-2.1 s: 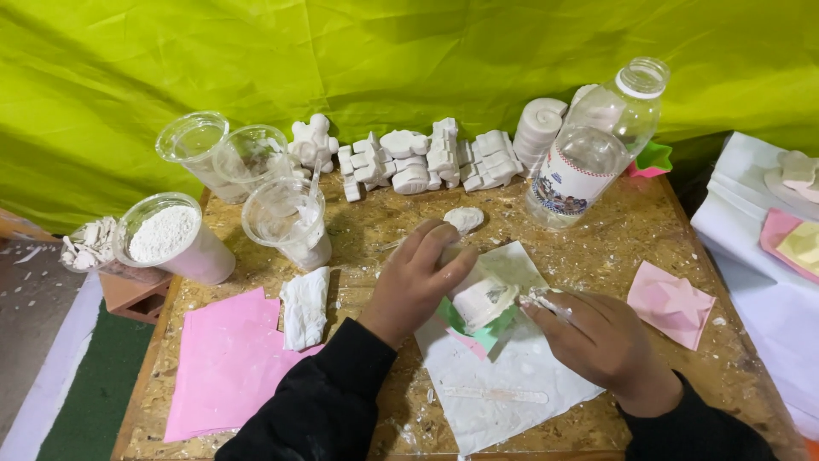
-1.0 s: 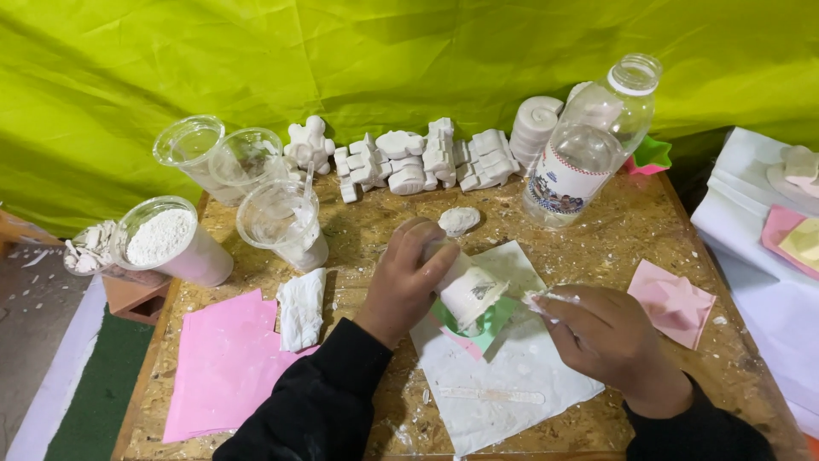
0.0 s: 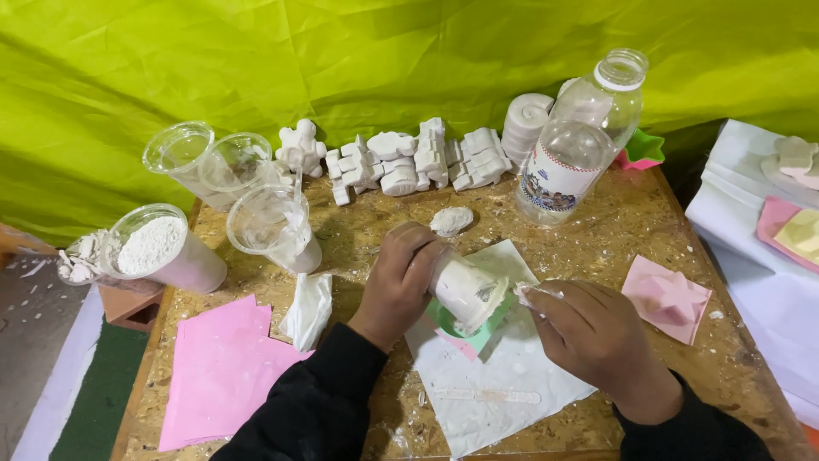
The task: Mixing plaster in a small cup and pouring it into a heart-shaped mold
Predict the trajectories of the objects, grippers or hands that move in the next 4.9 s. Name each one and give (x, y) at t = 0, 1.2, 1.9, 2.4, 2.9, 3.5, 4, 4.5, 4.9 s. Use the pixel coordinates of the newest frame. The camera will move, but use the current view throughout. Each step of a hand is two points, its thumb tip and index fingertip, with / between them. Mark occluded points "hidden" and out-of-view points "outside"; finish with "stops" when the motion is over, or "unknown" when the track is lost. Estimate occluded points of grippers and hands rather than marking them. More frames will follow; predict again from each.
small plaster-coated mixing cup: (466, 288) (458, 289) (454, 282) (460, 287) (441, 270) (443, 269) (436, 266) (445, 284) (445, 285)
plaster-coated stirring stick: (531, 291) (536, 288) (533, 288) (528, 302) (510, 311) (514, 307) (491, 288) (478, 293) (493, 294)
left hand: (450, 256)/(441, 240) (443, 254)/(432, 239) (437, 252)/(424, 236) (444, 255)/(435, 241) (424, 240)/(414, 226) (426, 257)/(425, 226) (446, 262)/(430, 234) (457, 277)/(441, 245) (449, 276)/(437, 242)
right hand: (532, 303)/(533, 298) (562, 297)/(551, 287) (574, 296)/(567, 290) (547, 318)/(545, 310) (543, 317)/(536, 313) (556, 309)/(532, 300) (522, 307)/(515, 299) (496, 309)/(467, 298) (510, 305)/(491, 300)

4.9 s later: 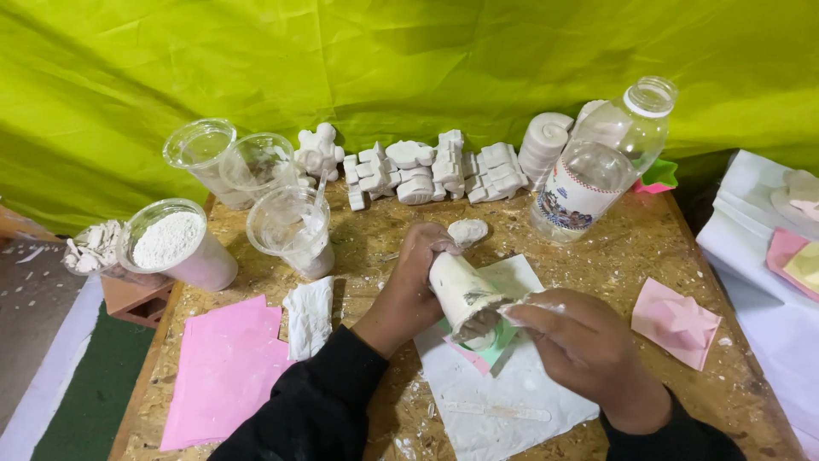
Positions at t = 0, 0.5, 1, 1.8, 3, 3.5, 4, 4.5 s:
small plaster-coated mixing cup: (465, 295) (457, 280) (456, 277) (459, 277) (449, 272) (462, 276) (468, 285) (451, 270)
plaster-coated stirring stick: (514, 307) (540, 312) (519, 313) (517, 313) (537, 297) (501, 286) (506, 291) (530, 276)
left hand: (467, 286)/(460, 251) (454, 281)/(448, 239) (458, 281)/(445, 239) (457, 284)/(448, 239) (454, 272)/(438, 233) (477, 286)/(456, 246) (480, 297)/(462, 250) (469, 287)/(443, 238)
right hand: (531, 319)/(513, 313) (599, 305)/(585, 303) (551, 310)/(534, 304) (545, 318)/(527, 309) (569, 300)/(557, 294) (528, 312)/(518, 296) (532, 313)/(520, 300) (595, 292)/(593, 283)

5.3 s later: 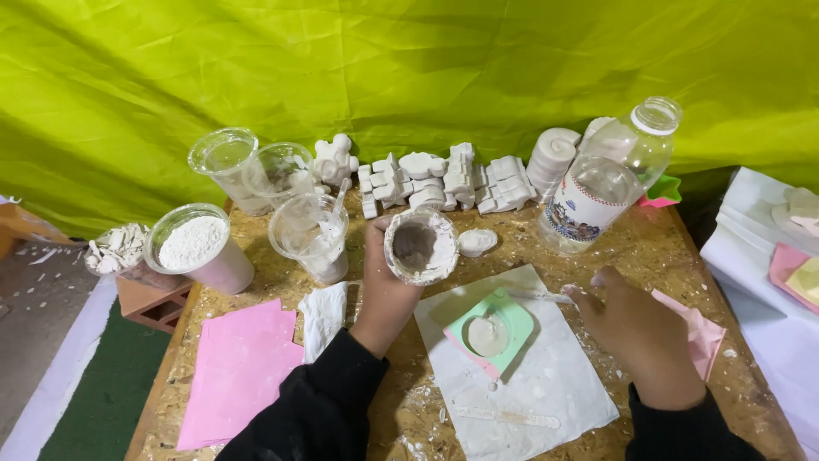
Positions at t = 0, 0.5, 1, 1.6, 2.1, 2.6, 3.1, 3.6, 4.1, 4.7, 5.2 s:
small plaster-coated mixing cup: (421, 247) (422, 272) (433, 268) (452, 288) (459, 290) (460, 287) (456, 276) (453, 261) (452, 262) (459, 264) (460, 267)
plaster-coated plastic spoon: (473, 243) (515, 251) (577, 263) (484, 294) (501, 297) (495, 302) (542, 299) (529, 329) (533, 331) stops
left hand: (445, 261)/(406, 223) (442, 265)/(398, 235) (452, 265)/(412, 232) (467, 285)/(443, 246) (474, 291)/(450, 248) (471, 293)/(451, 248) (460, 279)/(443, 244) (467, 272)/(437, 241) (463, 289)/(439, 243) (463, 293)/(445, 247) (470, 291)/(447, 247)
right hand: (572, 288)/(597, 286) (453, 247)/(444, 239) (607, 283)/(634, 266) (494, 302)/(473, 307) (517, 312)/(507, 315) (499, 312)/(489, 314) (568, 306)/(567, 297) (551, 336)/(541, 328) (557, 336)/(553, 330) stops

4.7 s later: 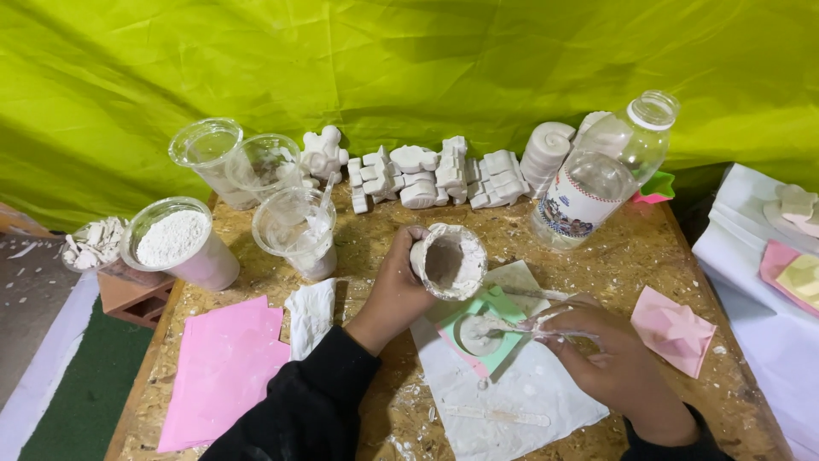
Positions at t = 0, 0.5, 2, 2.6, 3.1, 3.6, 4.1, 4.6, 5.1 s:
small plaster-coated mixing cup: (448, 261) (449, 264) (453, 275) (450, 276) (452, 274) (454, 287) (462, 286) (451, 300) (459, 298)
plaster-coated plastic spoon: (525, 330) (526, 327) (519, 337) (531, 333) (496, 317) (494, 306) (493, 303) (505, 318) (501, 320)
left hand: (453, 290)/(434, 244) (459, 289)/(436, 244) (464, 286)/(438, 250) (460, 281)/(435, 245) (460, 288)/(447, 256) (462, 293)/(451, 260) (473, 299)/(450, 251) (467, 306)/(445, 256) (468, 301)/(450, 259)
right hand: (548, 336)/(539, 329) (551, 336)/(545, 331) (531, 353)/(521, 349) (550, 347)/(549, 337) (504, 344)/(487, 339) (510, 313)/(489, 314) (495, 313)/(484, 310) (511, 332)/(517, 336) (509, 327)/(490, 333)

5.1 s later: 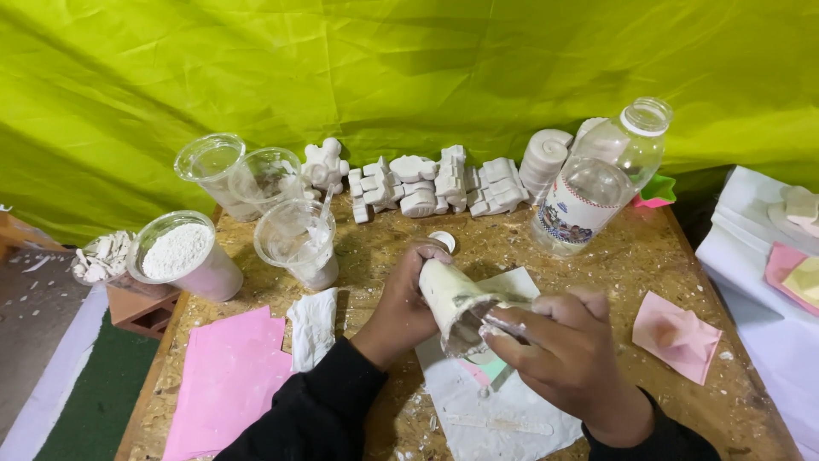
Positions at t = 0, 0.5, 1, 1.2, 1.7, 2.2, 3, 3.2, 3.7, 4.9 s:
small plaster-coated mixing cup: (458, 305) (441, 291) (436, 282) (425, 255) (429, 268) (409, 268) (393, 263) stops
plaster-coated plastic spoon: (499, 327) (504, 321) (508, 306) (529, 304) (515, 308) (501, 326) (445, 314) (459, 302) (444, 303) (444, 300)
left hand: (468, 308)/(449, 267) (448, 286)/(432, 256) (447, 280)/(424, 254) (440, 288)/(424, 228) (440, 305)/(422, 237) (435, 293)/(397, 222) (477, 312)/(485, 298) (480, 313)/(481, 300) (469, 306)/(470, 298) (447, 288)/(446, 289)
right hand: (508, 334)/(489, 340) (526, 332)/(532, 331) (535, 317)/(542, 320) (559, 307)/(564, 297) (529, 310)/(520, 294) (505, 333)/(491, 320) (523, 376)/(503, 338) (501, 386)/(502, 329) (508, 388)/(487, 338) (508, 378)/(486, 341)

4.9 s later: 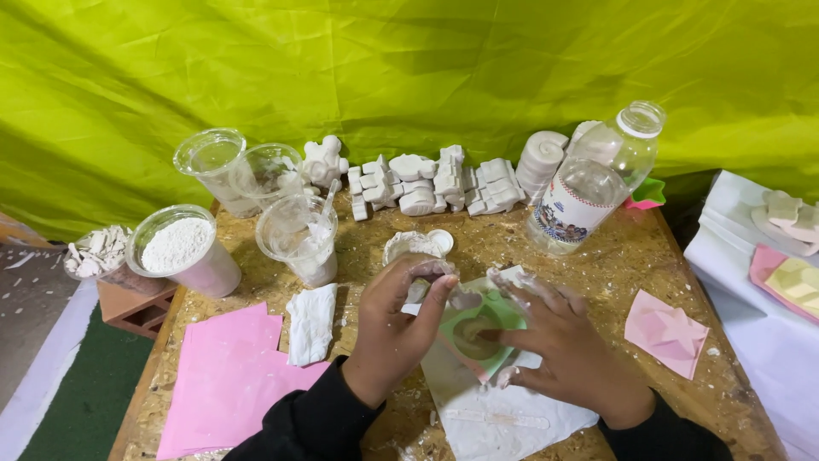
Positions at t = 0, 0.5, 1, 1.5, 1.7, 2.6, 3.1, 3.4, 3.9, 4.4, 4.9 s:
plaster-coated plastic spoon: (450, 293) (451, 291) (457, 293) (458, 292) (459, 293) (460, 302) (462, 310) (436, 272) (392, 235) (424, 241) (424, 241)
left hand: (453, 282)/(452, 283) (451, 279)/(448, 277) (458, 284)/(455, 279) (458, 286)/(455, 278) (460, 286)/(457, 280) (473, 309)/(479, 310) (474, 319)/(480, 310) (416, 264)/(414, 253) (378, 230)/(372, 223) (410, 251)/(386, 236) (449, 332)/(446, 316)
right hand: (505, 374)/(484, 338) (498, 373)/(480, 328) (499, 365)/(487, 322) (490, 391)/(472, 350) (494, 389)/(478, 343) (524, 371)/(508, 304) (520, 357)/(490, 309) (489, 383)/(474, 335) (490, 395)/(470, 340) (497, 372)/(481, 322) (520, 328)/(518, 278)

